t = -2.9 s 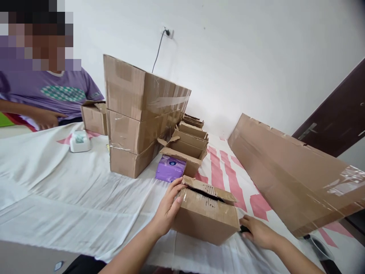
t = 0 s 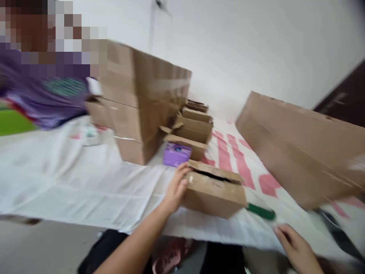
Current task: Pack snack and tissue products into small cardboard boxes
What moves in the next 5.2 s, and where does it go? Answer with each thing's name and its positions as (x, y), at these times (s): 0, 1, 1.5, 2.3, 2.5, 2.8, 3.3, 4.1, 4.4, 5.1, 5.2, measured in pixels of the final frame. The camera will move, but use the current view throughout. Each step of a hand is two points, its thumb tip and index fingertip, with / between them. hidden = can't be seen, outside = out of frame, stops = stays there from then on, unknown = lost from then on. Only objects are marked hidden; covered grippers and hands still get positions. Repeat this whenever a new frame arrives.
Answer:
small cardboard box with printed flaps: (213, 191) (214, 191) (215, 192) (205, 194) stops
left hand: (188, 181)/(193, 172) (187, 179)/(192, 170) (190, 181)/(193, 171) (192, 184)/(195, 170) (192, 184)/(195, 170) (192, 184)/(195, 170) (193, 184)/(195, 171) (193, 183)/(199, 179) (193, 184)/(200, 177) (193, 185)/(198, 182) (193, 185)/(198, 181)
right hand: (276, 231)/(280, 242) (263, 235)/(270, 244) (266, 214)/(265, 215) (210, 178)/(208, 183) (209, 176)/(209, 183) (211, 175)/(208, 182) (211, 174)/(208, 181) (213, 176)/(208, 179) (209, 179)/(205, 179) stops

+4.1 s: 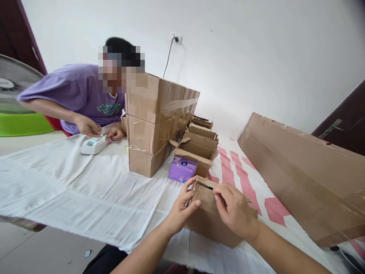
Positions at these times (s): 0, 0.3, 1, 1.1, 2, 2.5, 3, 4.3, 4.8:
small cardboard box with printed flaps: (213, 214) (211, 214) (212, 215) (211, 215) (225, 216) (230, 214) stops
left hand: (201, 200)/(205, 196) (200, 201)/(206, 195) (200, 202)/(204, 200) (200, 202)/(204, 198) (206, 210)/(206, 214) (204, 209)/(207, 211) (205, 208)/(207, 204) (208, 219)/(215, 212) (207, 220)/(215, 212)
right hand: (221, 195)/(215, 197) (216, 197)/(212, 197) (216, 196)/(211, 196) (215, 197)/(212, 197) (236, 199)/(235, 203) (290, 257)/(290, 264) outside outside (279, 273)/outside

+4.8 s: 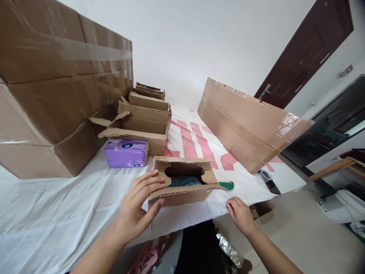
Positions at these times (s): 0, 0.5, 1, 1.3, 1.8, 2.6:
right hand: (228, 204)/(227, 207) (233, 207)/(229, 205) (230, 205)/(227, 205) (232, 214)/(230, 215) (224, 207)/(221, 204) (216, 228)/(215, 230)

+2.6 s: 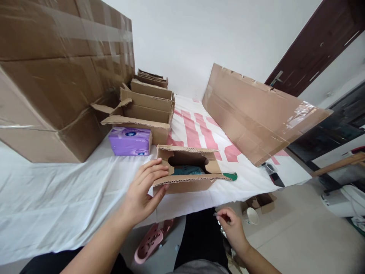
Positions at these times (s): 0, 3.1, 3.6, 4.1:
small cardboard box with printed flaps: (187, 170) (193, 179) (179, 194) (157, 182)
left hand: (165, 183)/(170, 175) (162, 191)/(170, 176) (151, 188)/(161, 180) (73, 202)/(111, 203)

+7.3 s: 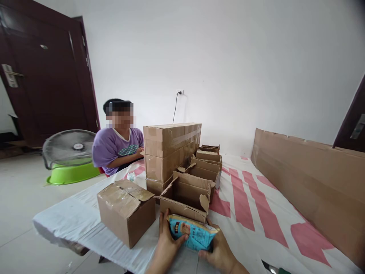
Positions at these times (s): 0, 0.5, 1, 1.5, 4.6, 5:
small cardboard box with printed flaps: (185, 201) (193, 187) (194, 183) stops
green-handled knife: (278, 270) (278, 270) (278, 270) (278, 270) (278, 270) outside
blue snack packet: (193, 232) (201, 214) (199, 206) (187, 202) (180, 198) (180, 198)
small taped cardboard box: (127, 211) (127, 211) (127, 211) (127, 211) (217, 238) (214, 236)
right hand: (200, 255)/(205, 222) (211, 228)/(217, 216) (216, 228)/(217, 220) (215, 229)/(215, 224) unknown

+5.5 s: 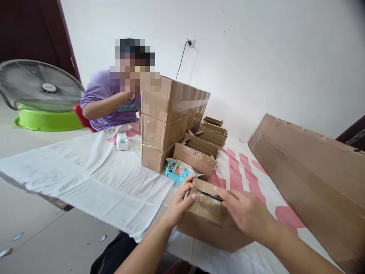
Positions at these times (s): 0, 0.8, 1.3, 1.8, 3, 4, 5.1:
green-handled knife: (217, 198) (271, 244) (267, 247) (267, 247) hidden hidden hidden
left hand: (197, 194)/(197, 195) (197, 193)/(200, 193) (198, 192)/(200, 192) (197, 192)/(199, 193) (199, 195)/(198, 205) (199, 196)/(199, 204) (199, 197)/(197, 206)
right hand: (229, 201)/(217, 190) (272, 244)/(264, 232) (240, 192)/(233, 190) (225, 195)/(221, 195) (239, 212)/(238, 215) (226, 202)/(223, 205) (225, 200)/(221, 209)

